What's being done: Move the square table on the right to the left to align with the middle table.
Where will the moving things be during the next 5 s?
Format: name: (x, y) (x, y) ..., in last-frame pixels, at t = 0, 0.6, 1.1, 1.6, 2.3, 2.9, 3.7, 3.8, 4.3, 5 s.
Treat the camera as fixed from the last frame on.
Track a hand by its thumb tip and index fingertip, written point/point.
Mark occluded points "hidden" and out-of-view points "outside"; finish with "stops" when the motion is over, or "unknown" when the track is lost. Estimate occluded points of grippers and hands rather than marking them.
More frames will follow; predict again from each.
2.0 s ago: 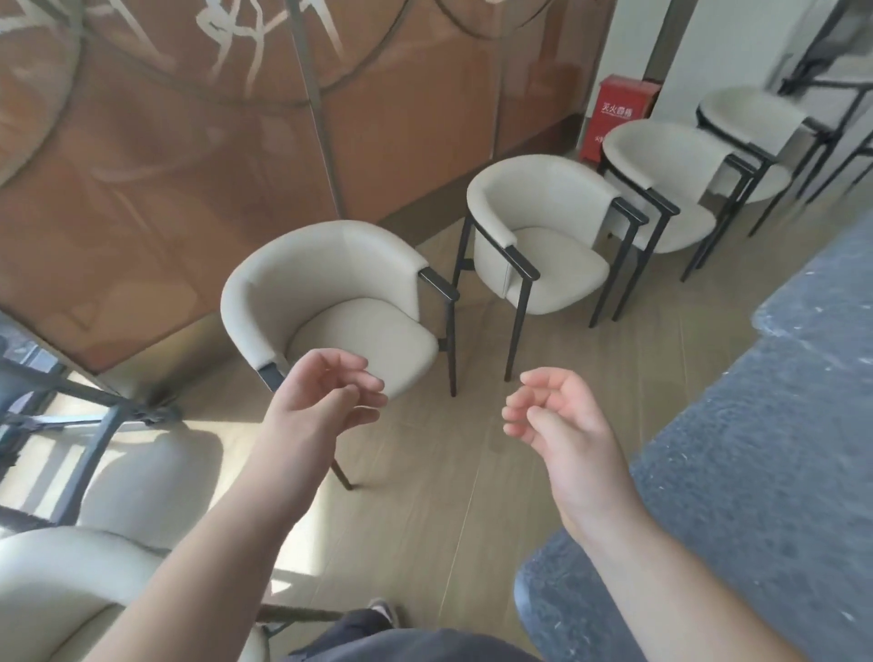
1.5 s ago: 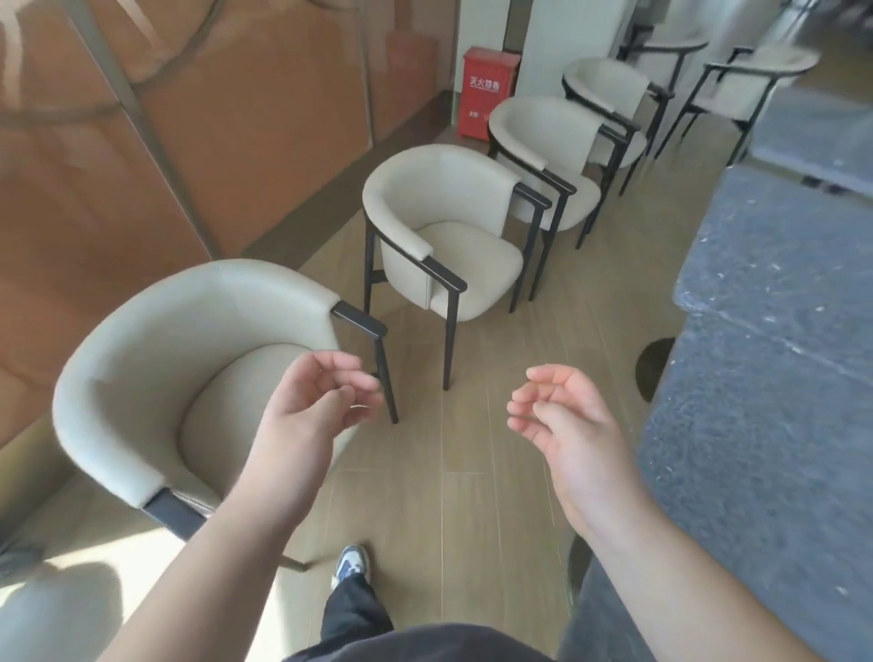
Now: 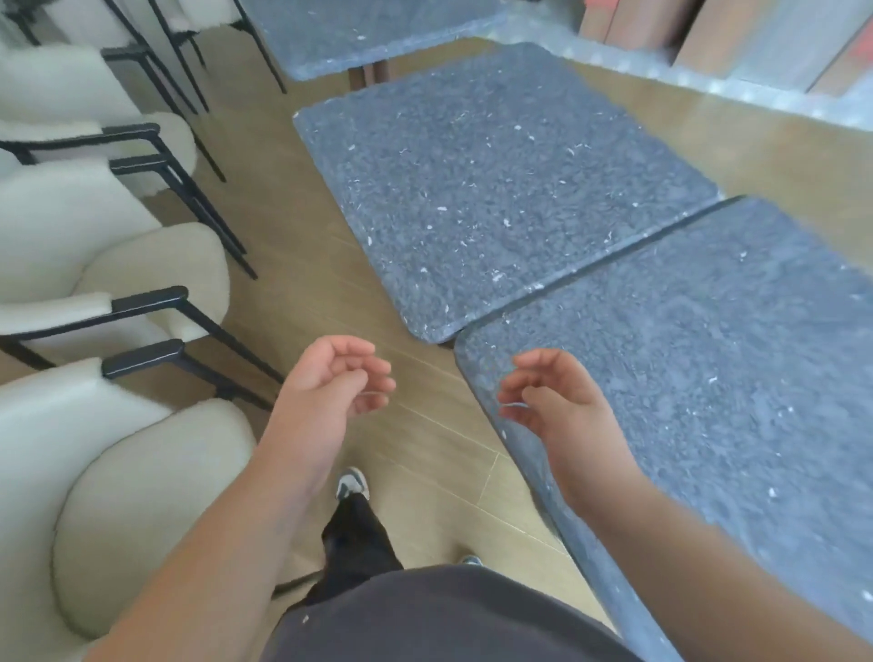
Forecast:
square dark grey stone-top table: (723, 403) (723, 403) (723, 403) (728, 406) (739, 412) (729, 410) (730, 419) (731, 419) (718, 428) (702, 441)
left hand: (350, 381)/(370, 357) (390, 257)/(404, 251) (478, 367)/(470, 380) (496, 365)/(499, 382) (499, 366)/(498, 384) (498, 367)/(499, 386) (491, 369)/(492, 386) (490, 371)/(490, 385) (477, 376)/(480, 393) (453, 387)/(455, 407)
right hand: (533, 404)/(513, 369) (460, 337)/(461, 310) (520, 423)/(498, 427) (552, 446)/(541, 442) (550, 444)/(535, 444) (542, 446)/(532, 445) (538, 453)/(527, 450) (538, 456)/(526, 451) (523, 464)/(513, 457) (498, 479)/(491, 471)

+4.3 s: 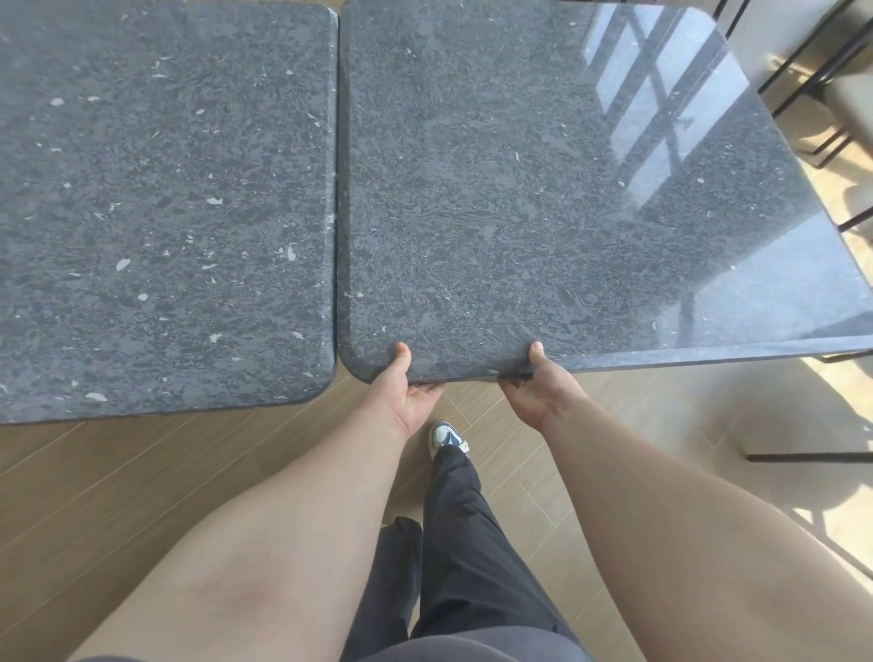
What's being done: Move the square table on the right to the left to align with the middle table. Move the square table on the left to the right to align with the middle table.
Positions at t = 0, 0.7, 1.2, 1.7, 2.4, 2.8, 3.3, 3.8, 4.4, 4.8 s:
square dark grey stone-top table: (559, 164) (566, 181) (555, 159) (549, 162) (573, 181) stops
left hand: (409, 341)/(423, 351) (410, 376)/(425, 387) (413, 380)/(424, 393) (384, 403)/(404, 418) (280, 358)/(297, 341) (319, 269)/(332, 252) (611, 171)/(648, 133) outside outside outside
right hand: (526, 342)/(513, 350) (533, 375)/(517, 379) (534, 378)/(514, 381) (524, 378)/(514, 393) (512, 320)/(497, 318) (584, 278)/(565, 248) outside outside outside outside

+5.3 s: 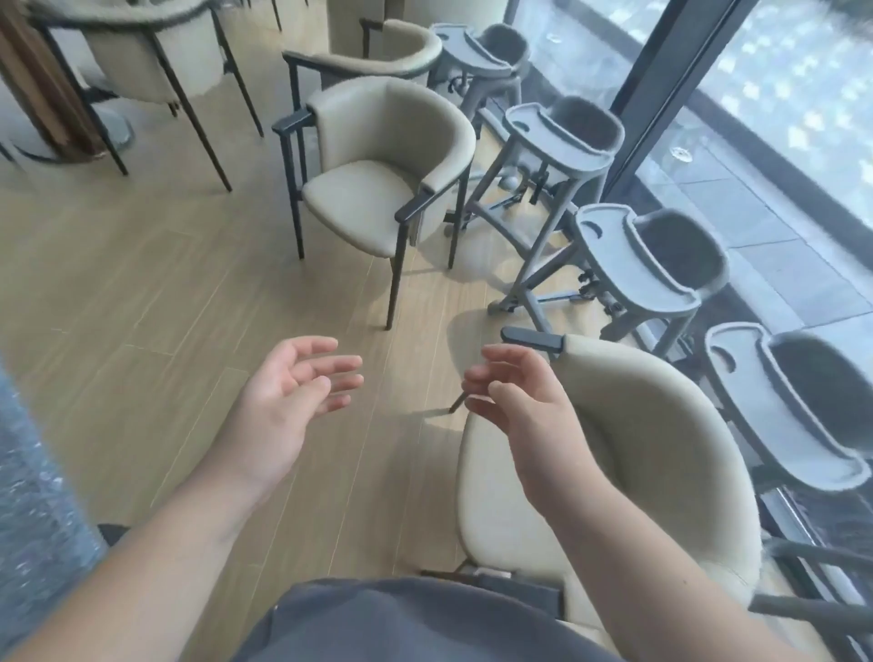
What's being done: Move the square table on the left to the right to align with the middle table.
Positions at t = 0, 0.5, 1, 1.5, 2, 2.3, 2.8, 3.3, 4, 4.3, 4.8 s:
square dark grey stone-top table: (27, 532) (27, 532) (27, 532) (27, 532) (27, 532) (27, 532) (27, 532) (27, 532) (27, 532) (27, 532) outside
left hand: (320, 379)/(333, 347) (130, 219)/(136, 194) outside outside outside outside outside outside outside outside outside
right hand: (500, 398)/(481, 357) (284, 186)/(265, 163) (45, 4)/outside outside outside outside outside outside outside outside outside

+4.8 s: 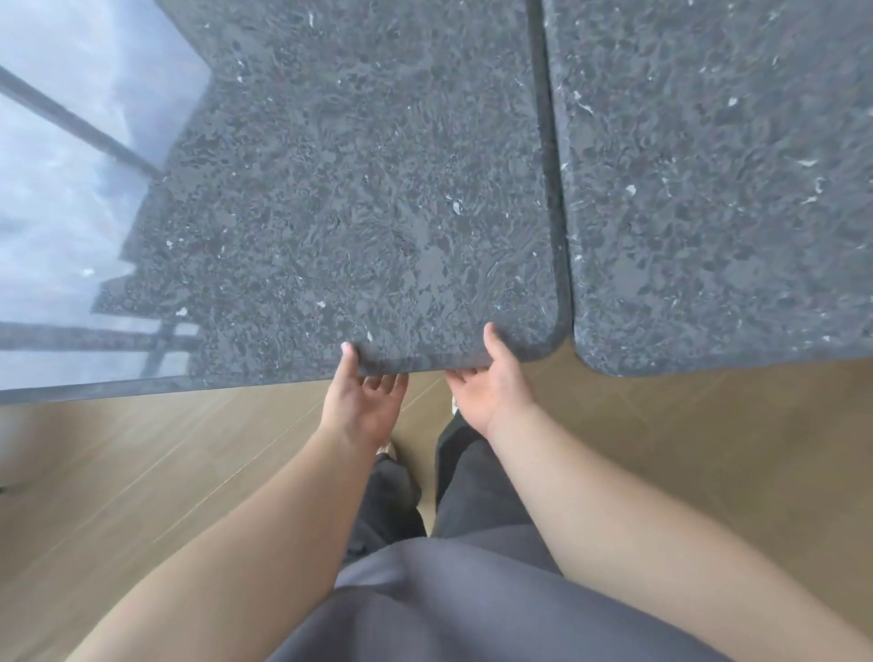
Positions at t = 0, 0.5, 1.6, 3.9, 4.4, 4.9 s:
square dark grey stone-top table: (286, 150) (288, 142) (262, 130) (291, 133) (287, 117) (294, 131)
left hand: (355, 340)/(381, 349) (373, 326)/(390, 320) (376, 335)/(389, 333) (415, 306)/(428, 339) (392, 348)/(402, 363) (395, 358)/(407, 373)
right hand: (481, 323)/(466, 327) (473, 326)/(471, 323) (481, 333)/(475, 332) (524, 312)/(513, 357) (519, 342)/(503, 354) (478, 376)/(492, 380)

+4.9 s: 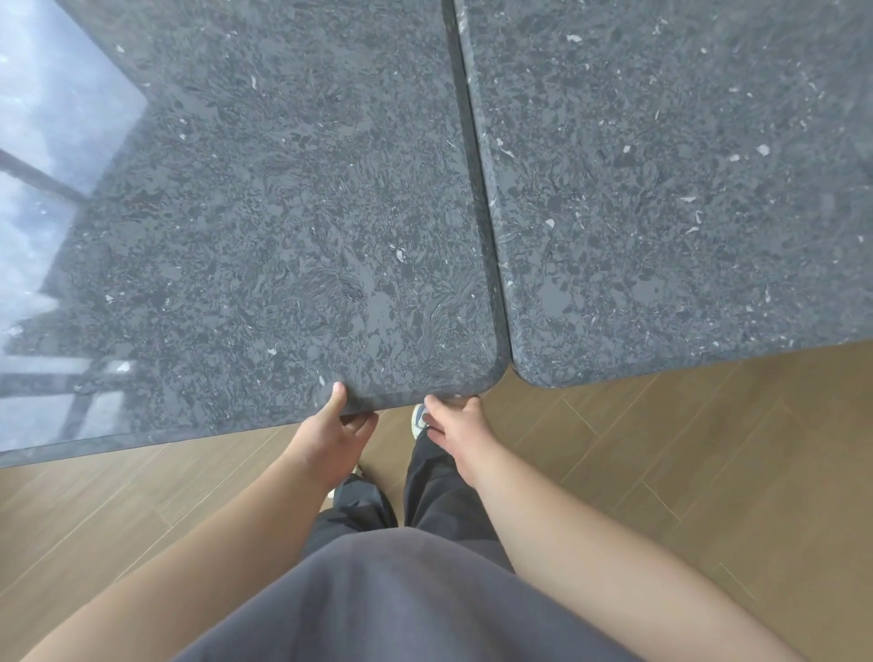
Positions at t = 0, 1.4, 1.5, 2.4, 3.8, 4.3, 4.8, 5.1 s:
square dark grey stone-top table: (239, 171) (214, 165) (213, 164) (216, 165) (261, 196) (258, 189) stops
left hand: (346, 384)/(359, 398) (229, 386)/(251, 388) (232, 390)/(257, 393) (229, 396)/(249, 393) (302, 373)/(338, 371) (304, 369)/(342, 362) (300, 376)/(340, 381) (303, 373)/(340, 374)
right hand: (426, 396)/(440, 399) (430, 362)/(427, 365) (430, 362)/(426, 367) (434, 370)/(431, 372) (448, 367)/(434, 367) stops

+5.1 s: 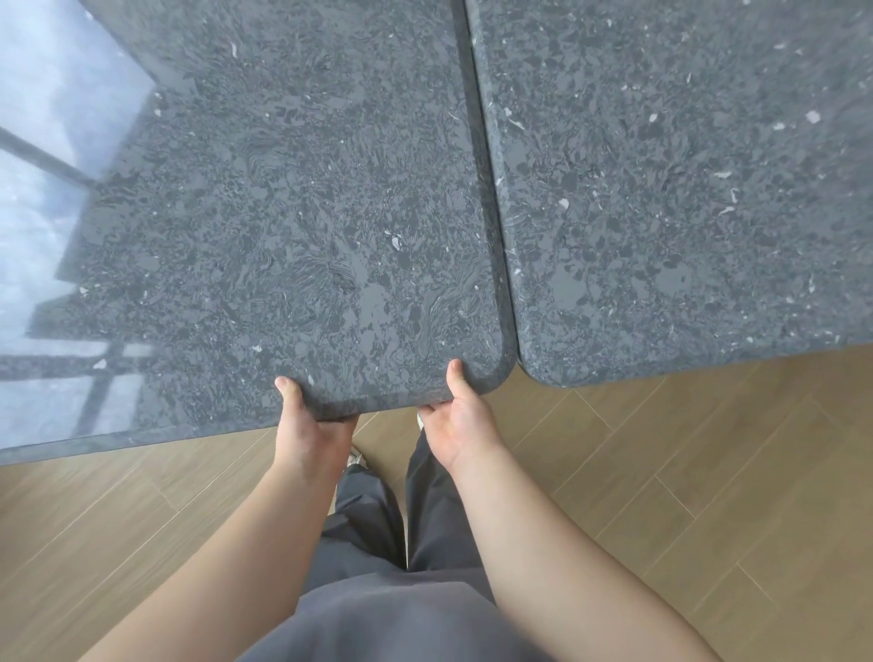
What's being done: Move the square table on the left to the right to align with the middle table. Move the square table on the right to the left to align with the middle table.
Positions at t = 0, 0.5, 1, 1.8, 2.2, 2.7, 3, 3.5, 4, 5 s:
square dark grey stone-top table: (239, 164) (222, 134) (216, 130) (157, 146) (157, 146) (157, 146) (157, 146) (157, 146) (157, 146) hidden
left hand: (291, 368)/(333, 368) (293, 364)/(321, 362) (288, 373)/(321, 373) (297, 400)/(301, 405) (304, 404)/(310, 397) (488, 299)/(489, 246) (675, 116)/outside unknown
right hand: (446, 359)/(433, 360) (445, 359)/(431, 365) (446, 365)/(429, 371) (450, 397)/(449, 391) (498, 388)/(484, 371) (855, 217)/(863, 160) outside unknown

